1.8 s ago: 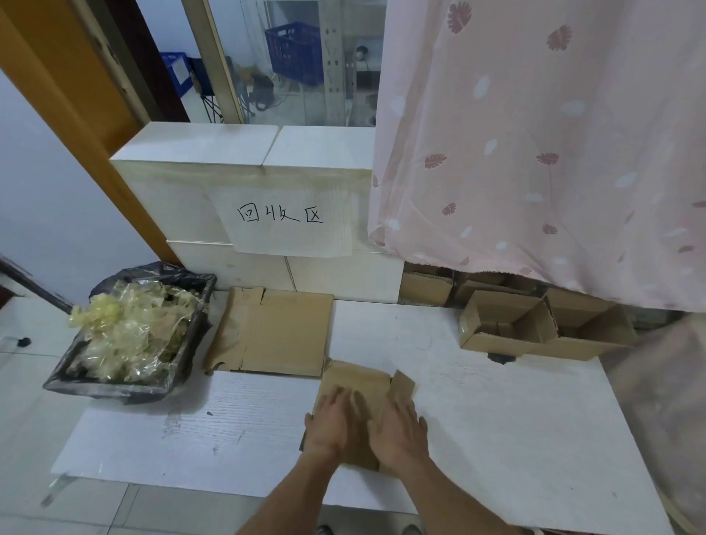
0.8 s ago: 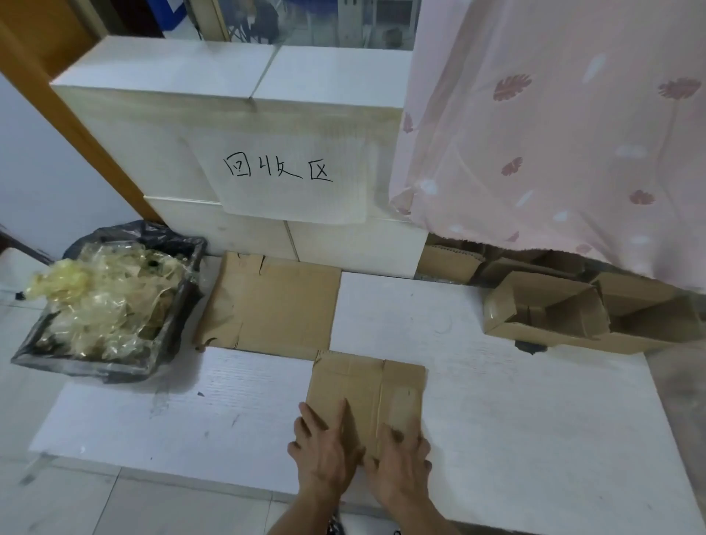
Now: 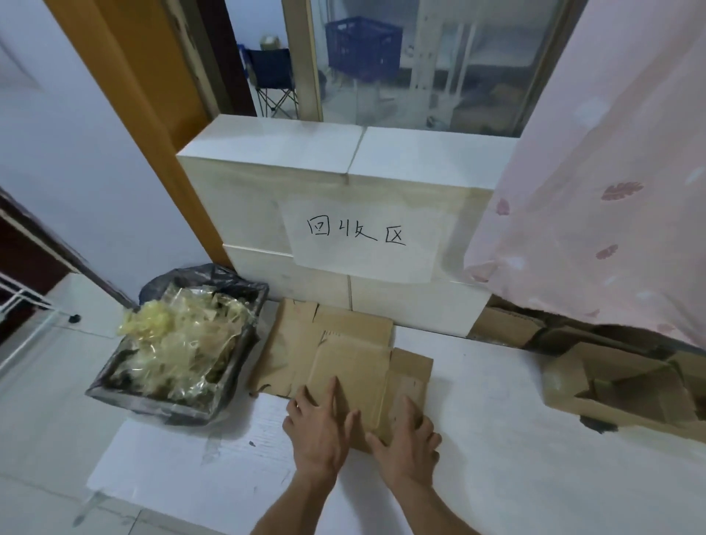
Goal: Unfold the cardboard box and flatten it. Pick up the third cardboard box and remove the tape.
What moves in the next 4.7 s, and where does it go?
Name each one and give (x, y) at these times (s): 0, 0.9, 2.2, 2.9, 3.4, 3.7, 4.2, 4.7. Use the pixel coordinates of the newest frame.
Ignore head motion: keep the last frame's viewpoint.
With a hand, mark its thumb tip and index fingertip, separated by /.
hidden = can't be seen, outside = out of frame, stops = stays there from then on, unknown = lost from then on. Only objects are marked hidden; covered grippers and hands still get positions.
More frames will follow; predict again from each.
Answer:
small brown cardboard box: (366, 386) (325, 338) (322, 344) stops
small brown cardboard box with glossy patch: (618, 392) (618, 392) (618, 392) (618, 392) (618, 392) (605, 382) (575, 396) (468, 408)
left hand: (353, 405)/(328, 376) (318, 366)/(304, 342) outside outside (677, 474)/(652, 421) (649, 430)/(641, 390) (593, 414)/(594, 408) (467, 419)/(466, 398)
right hand: (367, 430)/(408, 395) (323, 365)/(333, 344) outside outside (674, 508)/(697, 491) (668, 450)/(695, 436) (617, 430)/(658, 394) (497, 431)/(527, 418)

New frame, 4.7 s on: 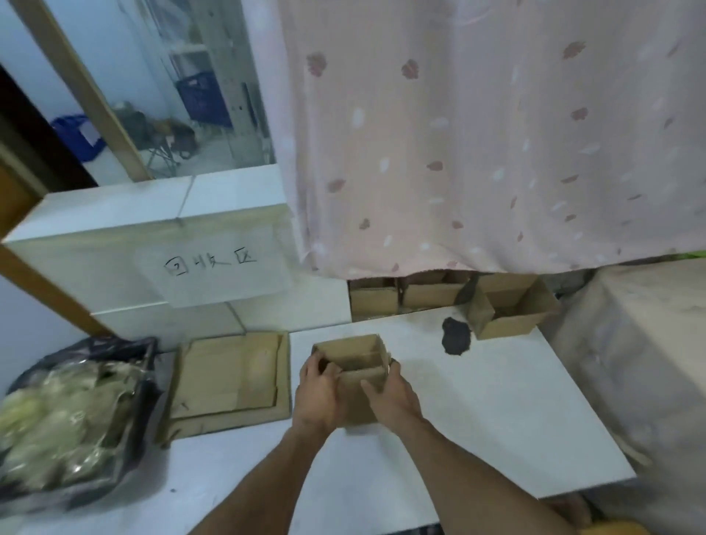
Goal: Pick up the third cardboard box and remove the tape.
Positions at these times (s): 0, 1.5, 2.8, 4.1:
small brown cardboard box with glossy patch: (353, 375) (272, 397) hidden (262, 450)
left hand: (339, 381)/(338, 365) (285, 436)/(236, 417) (191, 483)/(168, 454) (177, 449)/(199, 465)
right hand: (363, 380)/(388, 362) (293, 400)/(286, 388) (136, 451)/(125, 462) (260, 491)/(250, 440)

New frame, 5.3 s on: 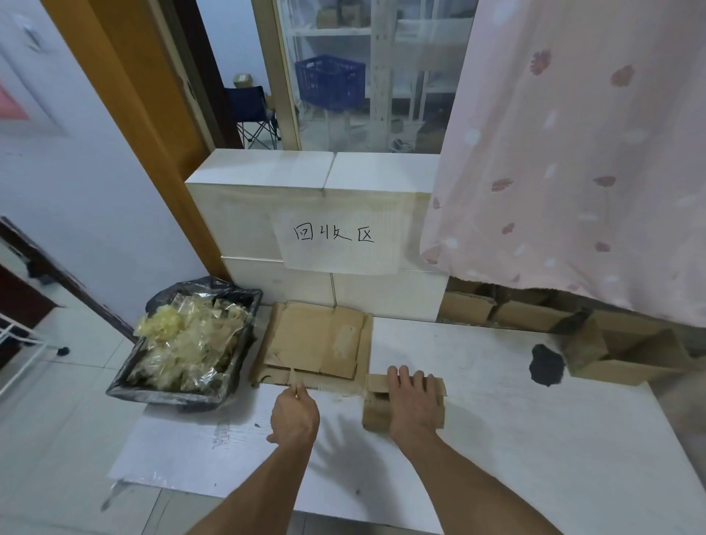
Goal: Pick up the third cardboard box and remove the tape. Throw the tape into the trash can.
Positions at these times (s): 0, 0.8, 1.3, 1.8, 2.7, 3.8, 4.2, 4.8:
small brown cardboard box with glossy patch: (402, 402) (388, 400) (365, 406) (379, 410) (325, 421) stops
strip of clear packing tape: (325, 384) (322, 394) (326, 371) (337, 377) (307, 366) (251, 354) (188, 338) (166, 318)
left hand: (296, 385)/(295, 393) (288, 394)/(294, 402) (311, 359)/(312, 351) (327, 369)/(317, 357) (298, 364)/(279, 342) (258, 356)/(250, 345) (182, 343)/(196, 335) (153, 317)/(163, 313)
right hand: (405, 424)/(396, 371) (401, 424)/(389, 375) (378, 448)/(399, 398) (379, 422)/(428, 378) (327, 352)/(326, 356) (260, 340)/(261, 337) (188, 326)/(190, 319) (168, 319)/(172, 317)

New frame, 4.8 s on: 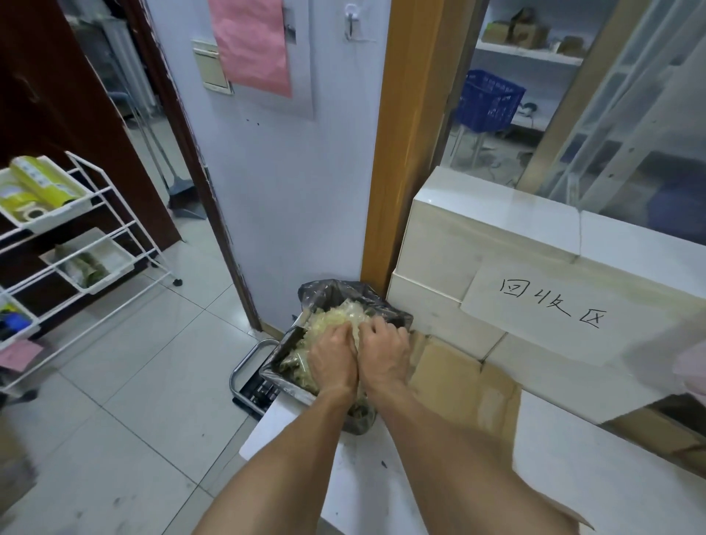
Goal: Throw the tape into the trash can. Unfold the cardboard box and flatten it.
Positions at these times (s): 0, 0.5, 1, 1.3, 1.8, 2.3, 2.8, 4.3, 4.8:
strip of clear packing tape: (356, 334) (362, 339) (360, 348) hidden hidden hidden hidden hidden hidden
left hand: (346, 329)/(350, 325) (357, 357)/(357, 340) (364, 383)/(350, 344) (361, 386)/(352, 354) (399, 437)/(398, 399) outside/(529, 513) outside/(515, 494) outside/(568, 485) outside/(550, 512)
right hand: (361, 337)/(362, 335) (370, 349)/(366, 345) (368, 363)/(365, 350) (367, 377)/(365, 360) (412, 428)/(411, 411) outside/(579, 526) outside outside outside

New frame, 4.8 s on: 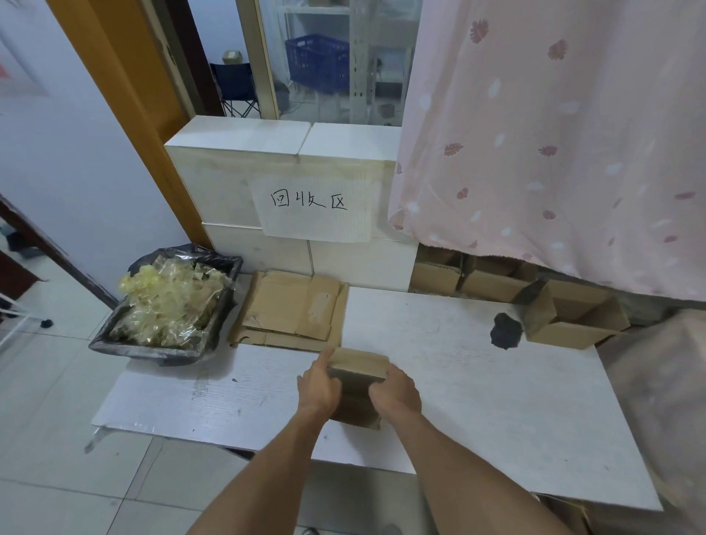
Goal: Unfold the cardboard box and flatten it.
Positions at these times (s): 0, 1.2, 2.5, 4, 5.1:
small brown cardboard box with glossy patch: (357, 386) (366, 414) (359, 425) (317, 343) (284, 300)
left hand: (324, 382)/(331, 349) (361, 451)/(363, 413) (338, 473)/(342, 419) (301, 350)/(288, 340) (278, 327)/(270, 311)
right hand: (379, 385)/(385, 370) (375, 447)/(387, 409) (375, 460)/(384, 418) (330, 359)/(354, 334) (281, 324)/(300, 309)

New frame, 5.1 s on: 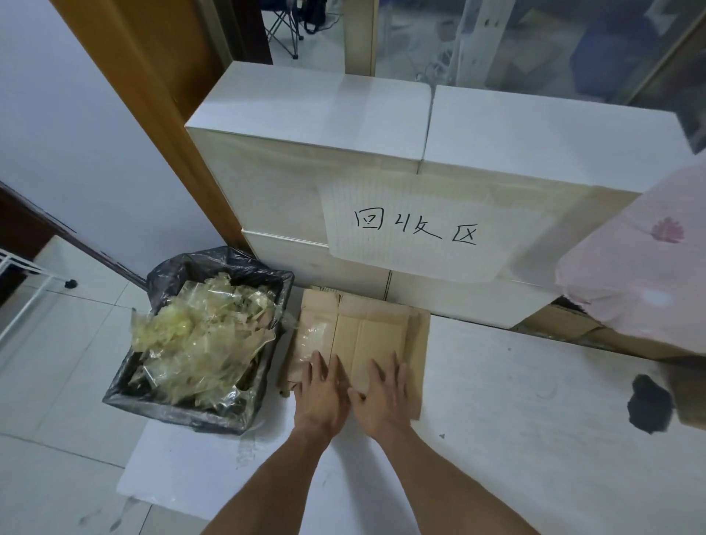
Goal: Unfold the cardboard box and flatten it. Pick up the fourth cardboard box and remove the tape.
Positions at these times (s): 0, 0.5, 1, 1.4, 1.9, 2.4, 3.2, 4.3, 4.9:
small brown cardboard box with glossy patch: (351, 340) (351, 338) (358, 338) (357, 337) (368, 348) stops
small open brown cardboard box: (557, 322) (557, 322) (557, 322) (557, 322) (557, 322) (557, 322) (557, 322) (564, 327) (576, 422)
left hand: (344, 382)/(331, 353) (350, 383)/(339, 351) (355, 387)/(355, 349) (353, 400)/(357, 364) (447, 461)/(436, 415) outside (611, 498)/(589, 440) (584, 357)/(582, 348) (594, 491)/(594, 458)
right hand: (351, 384)/(372, 356) (355, 386)/(385, 352) (360, 383)/(379, 351) (364, 397)/(369, 371) (473, 478)/(477, 434) outside outside/(655, 496) (653, 460)/(668, 429) (588, 499)/(629, 458)

